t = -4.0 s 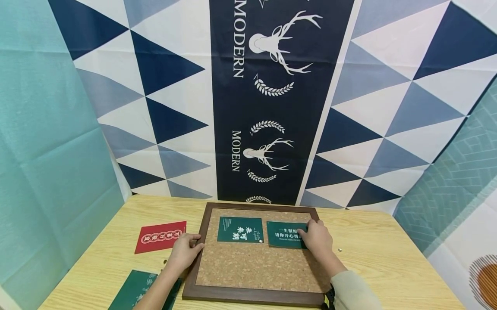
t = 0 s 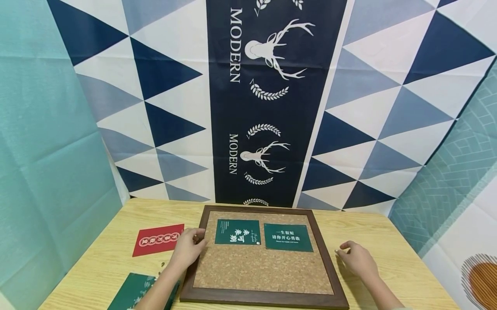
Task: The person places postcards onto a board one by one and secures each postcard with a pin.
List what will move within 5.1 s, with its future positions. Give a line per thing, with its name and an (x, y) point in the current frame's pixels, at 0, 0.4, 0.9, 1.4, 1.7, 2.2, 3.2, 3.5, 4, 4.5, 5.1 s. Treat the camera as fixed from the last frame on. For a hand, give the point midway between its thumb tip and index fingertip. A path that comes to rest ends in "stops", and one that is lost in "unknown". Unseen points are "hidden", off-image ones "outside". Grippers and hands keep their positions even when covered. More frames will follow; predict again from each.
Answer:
left hand: (214, 237) (218, 234) (229, 232) (240, 232) (248, 233) (259, 234) (282, 237) (283, 237) (283, 237) (283, 241) (284, 242)

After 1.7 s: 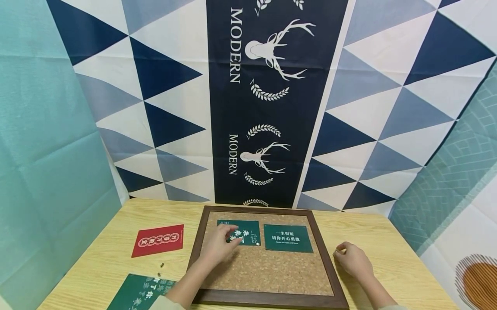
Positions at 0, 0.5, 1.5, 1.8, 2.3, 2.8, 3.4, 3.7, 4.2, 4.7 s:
left hand: (248, 233) (259, 234) (282, 237) (283, 238) (283, 238) (283, 241) stops

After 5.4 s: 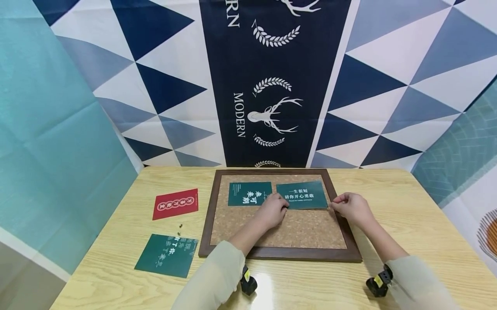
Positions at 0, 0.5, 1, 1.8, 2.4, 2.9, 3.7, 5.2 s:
right hand: (341, 206) (335, 209) (333, 210) (330, 207) (329, 206) (330, 208) (330, 211) (332, 204)

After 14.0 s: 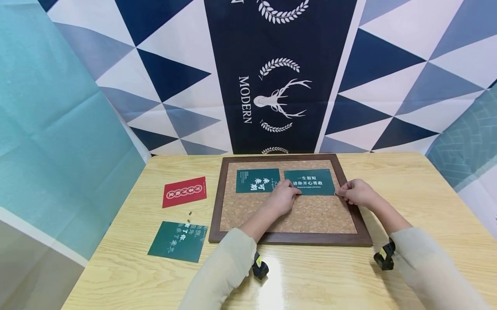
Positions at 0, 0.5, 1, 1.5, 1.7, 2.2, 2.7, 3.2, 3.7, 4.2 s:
right hand: (346, 195) (346, 196) (346, 196) (346, 196) (346, 196) (346, 196) (346, 196) (347, 195) (354, 189) (354, 188)

